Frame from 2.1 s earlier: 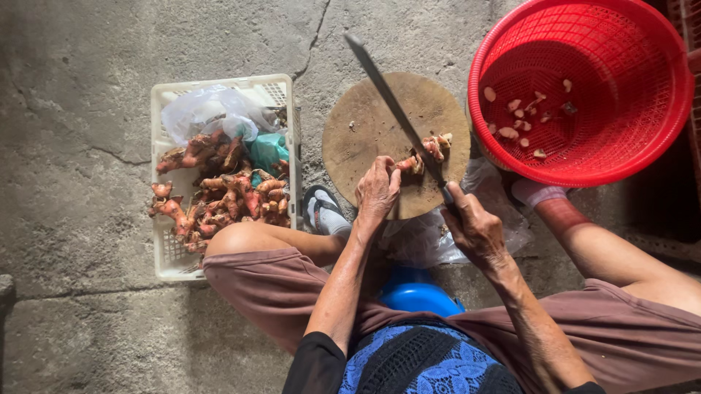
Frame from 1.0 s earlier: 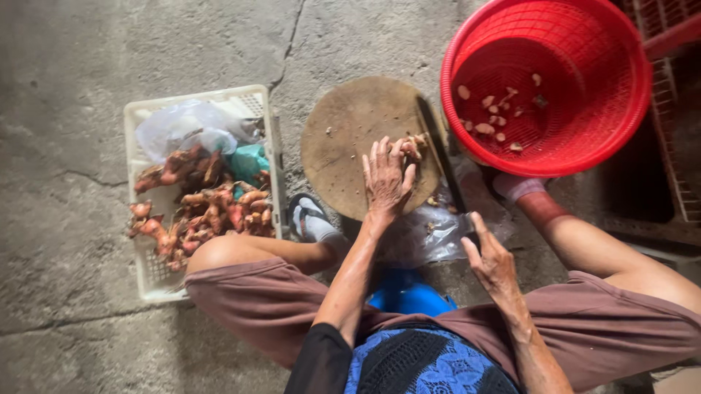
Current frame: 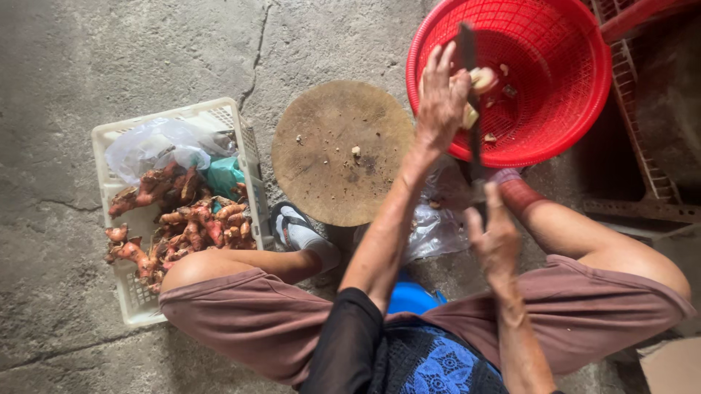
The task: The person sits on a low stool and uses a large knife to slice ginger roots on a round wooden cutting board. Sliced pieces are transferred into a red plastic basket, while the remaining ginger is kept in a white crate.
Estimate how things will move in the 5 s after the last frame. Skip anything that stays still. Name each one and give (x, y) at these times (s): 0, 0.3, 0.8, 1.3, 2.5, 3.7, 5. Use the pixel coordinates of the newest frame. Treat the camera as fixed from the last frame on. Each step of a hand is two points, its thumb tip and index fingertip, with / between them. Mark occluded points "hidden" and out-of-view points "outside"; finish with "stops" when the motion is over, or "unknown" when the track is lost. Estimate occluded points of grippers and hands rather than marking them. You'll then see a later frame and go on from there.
large knife: (473, 120) (520, 112) (369, 158) (375, 152) (378, 154) (375, 140) (362, 145)
branched reddish ginger root: hidden hidden hidden hidden (189, 165) (361, 171) (358, 170)
left hand: (464, 79)/(456, 49) (355, 83)/(361, 80) (275, 153)/(269, 148) (284, 150)/(259, 139) (190, 168)/(173, 162) (354, 196)/(346, 183) (358, 195)/(348, 185)
right hand: (469, 209)/(492, 181) (503, 202)/(529, 175) (407, 230)/(412, 200) (413, 221)/(417, 191) (412, 223)/(419, 192) (409, 214)/(416, 182) (396, 215)/(399, 184)

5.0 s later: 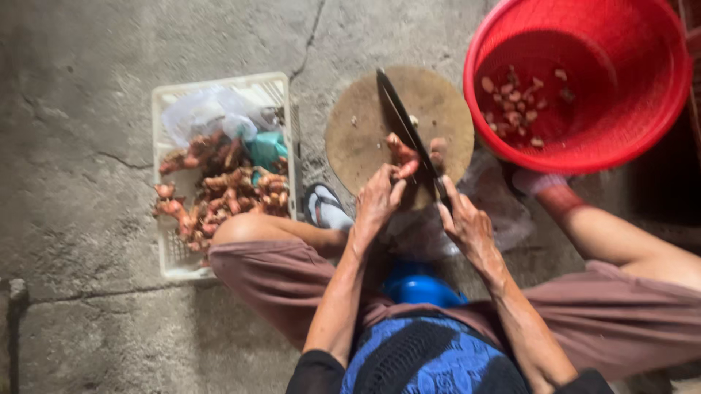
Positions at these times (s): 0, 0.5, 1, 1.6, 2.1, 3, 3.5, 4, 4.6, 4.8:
large knife: (412, 134) (407, 141) (406, 141) (405, 141) (407, 138) (404, 144) (470, 141) (625, 137) (646, 123) (648, 115)
branched reddish ginger root: (404, 158) (401, 158) (400, 161) (399, 161) (403, 164) (395, 161) (382, 156) stops
left hand: (402, 183)/(393, 171) (401, 185)/(393, 173) (403, 185)/(394, 173) (402, 186)/(394, 174) (405, 188)/(396, 175) (394, 182)/(386, 170) (368, 172)/(353, 146) (465, 222)/(475, 215) (473, 224)/(468, 220) (476, 223)/(469, 220)
right hand: (438, 208)/(445, 176) (441, 212)/(450, 179) (437, 214)/(444, 181) (439, 213)/(444, 180) (435, 216)/(443, 185) (438, 224)/(441, 192) (491, 222)/(500, 194) (623, 220)/(655, 194) (631, 208)/(665, 172) (631, 203)/(663, 167)

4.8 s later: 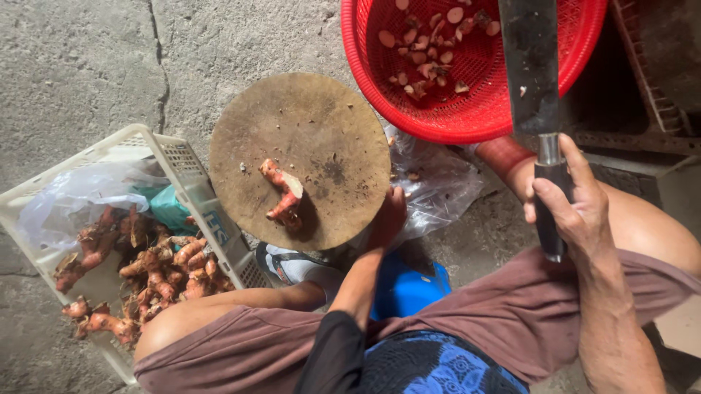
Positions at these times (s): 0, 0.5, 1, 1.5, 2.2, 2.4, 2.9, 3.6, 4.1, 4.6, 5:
large knife: (533, 77) (544, 85) (315, 189) (283, 175) (292, 160) (289, 163) (289, 172) (282, 153) (286, 151) (278, 156) (283, 164)
branched reddish ginger root: (284, 193) (284, 193) (280, 187) (315, 207) (313, 195) (308, 195) (302, 203) (305, 191) (310, 194) stops
long ginger slice: hidden (444, 119) (402, 109) stops
left hand: (411, 212)/(404, 209) (438, 182)/(419, 147) (286, 221)/(267, 215) (304, 238)/(293, 224) (286, 219)/(278, 214) (282, 220)/(273, 215) (284, 230)/(275, 222) (287, 230)/(277, 221) (291, 230)/(279, 222) (296, 230)/(283, 220) (296, 230)/(285, 220)
right hand: (539, 186)/(563, 135) (532, 191)/(564, 148) (375, 262)/(375, 227) (356, 240)/(343, 207) (355, 242)/(353, 210) (353, 242)/(350, 210) (357, 237)/(347, 207) (358, 234)/(352, 205) (363, 237)/(361, 207) (359, 241)/(354, 212) (362, 238)/(353, 208)

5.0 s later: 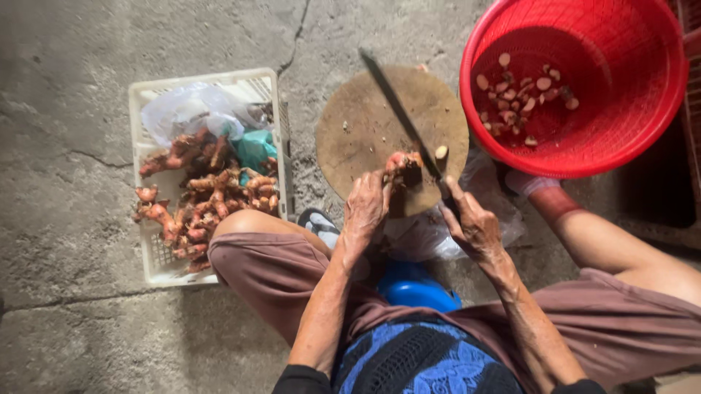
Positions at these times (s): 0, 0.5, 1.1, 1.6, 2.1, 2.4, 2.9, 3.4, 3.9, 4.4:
large knife: (405, 123) (409, 124) (401, 103) (395, 112) (398, 115) (392, 136) (393, 142) (384, 141) (389, 115) (392, 140)
branched reddish ginger root: (400, 165) (400, 166) (400, 167) (397, 169) (394, 169) (394, 171) (398, 178) (394, 174) (394, 166) (357, 157)
left hand: (391, 183)/(386, 171) (391, 184)/(385, 170) (390, 184)/(386, 171) (391, 185)/(387, 171) (393, 185)/(387, 171) (393, 184)/(388, 171) (400, 184)/(395, 173) (395, 182)/(390, 168) (389, 177)/(384, 165) (347, 157)/(342, 136)
right hand: (444, 208)/(452, 177) (441, 205)/(450, 173) (443, 205)/(454, 175) (442, 212)/(450, 180) (440, 214)/(450, 181) (432, 210)/(436, 177) (431, 214)/(433, 181) (429, 218)/(427, 184) (430, 207)/(436, 175) (429, 213)/(436, 180)

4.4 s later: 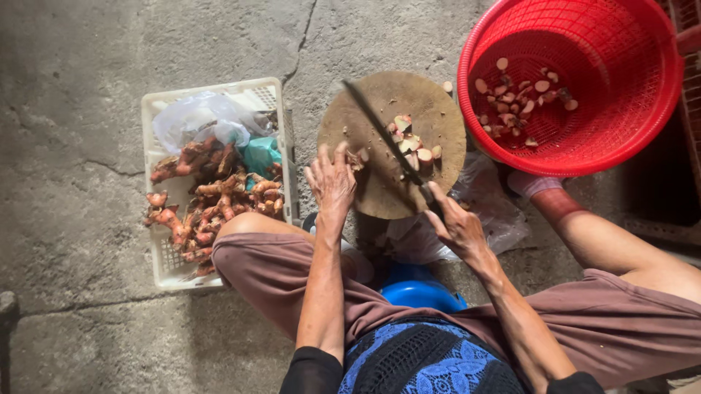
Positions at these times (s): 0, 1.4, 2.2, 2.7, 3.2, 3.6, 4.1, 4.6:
large knife: (389, 142) (561, 120) (429, 156) (435, 153) (412, 143) (402, 145) (396, 144) (395, 123)
branched reddish ginger root: (355, 160) (346, 159) (346, 159) (347, 158) (400, 174) (400, 174) (401, 177) (398, 172)
handful of ginger slices: (412, 144) (560, 71) hidden hidden hidden hidden hidden hidden
left hand: (346, 160)/(340, 139) (544, 89)/(548, 85) (417, 133)/(421, 116) (330, 161)/(331, 147) (389, 174)/(386, 160) (395, 172)/(383, 173) (399, 171)/(390, 170) (390, 174)/(386, 170)
right hand: (426, 213)/(433, 181) (531, 221)/(571, 195) (446, 238)/(459, 208) (451, 235)/(465, 206) (441, 229)/(452, 197) (436, 229)/(444, 197) (434, 218)/(438, 185) (435, 212)/(441, 180)

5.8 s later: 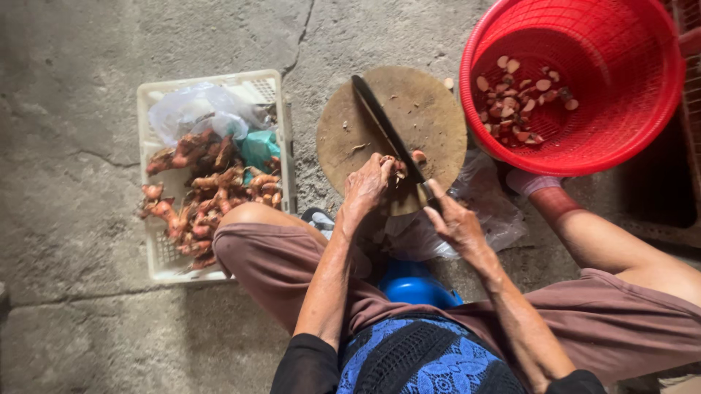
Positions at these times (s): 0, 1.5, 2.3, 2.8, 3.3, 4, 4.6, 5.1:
large knife: (392, 137) (448, 196) (564, 136) (454, 130) (408, 146) (392, 128) (406, 116) (396, 134)
branched reddish ginger root: (395, 169) (366, 154) (366, 154) (366, 154) (381, 159) (395, 166) stops
left hand: (390, 164)/(388, 158) (410, 155)/(414, 147) (441, 134)/(420, 103) (431, 204)/(440, 189) (370, 170)/(364, 162) (396, 167)/(386, 161) (399, 169)/(390, 164) (403, 167)/(387, 154)
right hand: (427, 209)/(432, 176) (476, 272)/(483, 240) (541, 237)/(569, 208) (477, 227)/(494, 193) (442, 235)/(452, 201) (430, 210)/(435, 179) (439, 207)/(450, 174) (432, 208)/(440, 176)

